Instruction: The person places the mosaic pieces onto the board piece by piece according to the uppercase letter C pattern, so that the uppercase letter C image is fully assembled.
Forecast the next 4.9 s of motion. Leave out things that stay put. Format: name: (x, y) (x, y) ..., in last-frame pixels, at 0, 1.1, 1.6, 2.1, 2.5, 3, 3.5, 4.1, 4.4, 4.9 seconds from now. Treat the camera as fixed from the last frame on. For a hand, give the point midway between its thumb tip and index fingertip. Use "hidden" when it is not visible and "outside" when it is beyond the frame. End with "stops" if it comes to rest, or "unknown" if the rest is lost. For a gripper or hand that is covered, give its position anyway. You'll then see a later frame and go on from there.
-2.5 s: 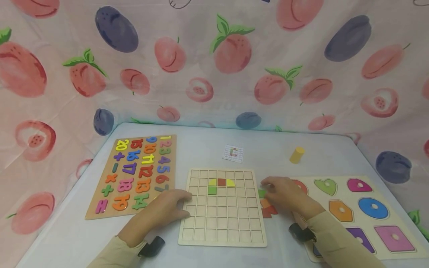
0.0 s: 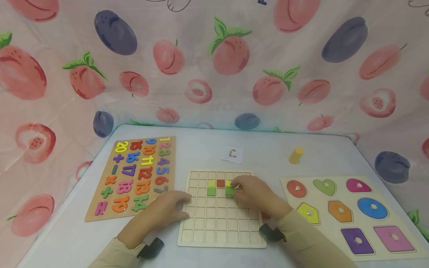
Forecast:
green square tile: (230, 191) (215, 198) (214, 200) stops
right hand: (233, 190) (219, 196) (218, 198) (217, 199) (216, 199) (216, 199) (222, 197) (244, 196) (256, 196) (267, 199)

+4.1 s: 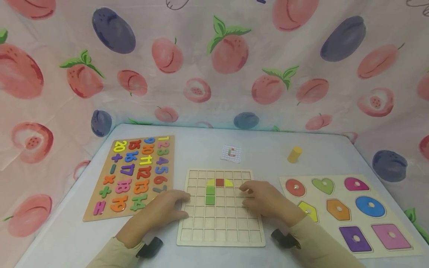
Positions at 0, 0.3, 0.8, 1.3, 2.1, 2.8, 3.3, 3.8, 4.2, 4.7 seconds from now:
red quarter-circle tile: (271, 208) (271, 208) (271, 208) (269, 208) (274, 199) (273, 200) (261, 198) (242, 200) (231, 202) (220, 203)
right hand: (243, 196) (255, 195) (266, 198) (268, 203) (272, 202) (273, 201) (260, 198) (243, 200) (233, 202) (223, 203)

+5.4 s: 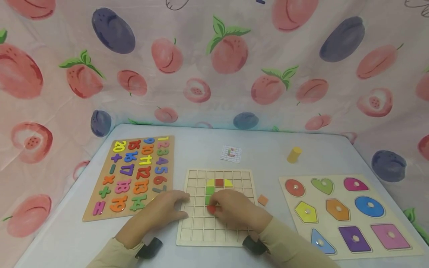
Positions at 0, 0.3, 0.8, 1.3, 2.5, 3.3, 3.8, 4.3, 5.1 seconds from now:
right hand: (213, 209) (213, 211) (213, 211) (212, 210) (210, 207) (216, 200) (240, 195) (261, 193) (265, 197)

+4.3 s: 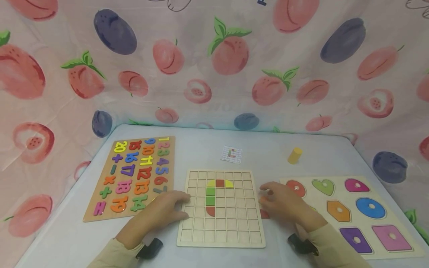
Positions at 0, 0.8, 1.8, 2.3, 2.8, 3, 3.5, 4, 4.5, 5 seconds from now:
orange square tile: (263, 200) (263, 200) (264, 198) (259, 198) (251, 201) (246, 202) (235, 207) (227, 211) (223, 211) (220, 211)
right hand: (261, 194) (265, 198) (267, 197) (260, 198) (251, 199) (247, 200) (238, 205) (230, 209) (227, 209) (225, 208)

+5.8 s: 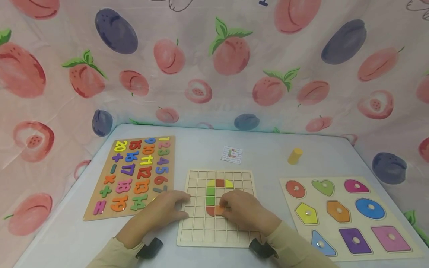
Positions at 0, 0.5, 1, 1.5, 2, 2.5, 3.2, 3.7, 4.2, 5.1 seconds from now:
red quarter-circle tile: (264, 215) (264, 215) (264, 215) (264, 215) (264, 215) (264, 215) (264, 215) (263, 213) (263, 208) (266, 204)
right hand: (223, 209) (227, 209) (224, 210) (223, 209) (232, 205) (251, 199) (261, 206) (260, 206) (260, 204) (263, 201)

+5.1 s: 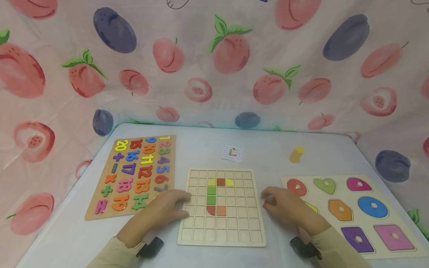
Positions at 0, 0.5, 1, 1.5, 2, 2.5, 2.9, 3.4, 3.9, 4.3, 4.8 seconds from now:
red quarter-circle tile: (267, 203) (266, 204) (266, 203) (265, 202) (266, 201) (258, 202) (249, 204) (245, 207) (244, 204) (241, 201) (238, 200)
wooden grid mosaic board: (221, 205) (221, 205) (221, 205) (221, 205) (221, 205) (221, 205) (221, 205) (222, 204) (225, 201) (227, 198) (228, 196)
right hand: (264, 200) (264, 203) (264, 202) (263, 202) (263, 202) (257, 202) (248, 205) (242, 208) (241, 206) (239, 204) (236, 201)

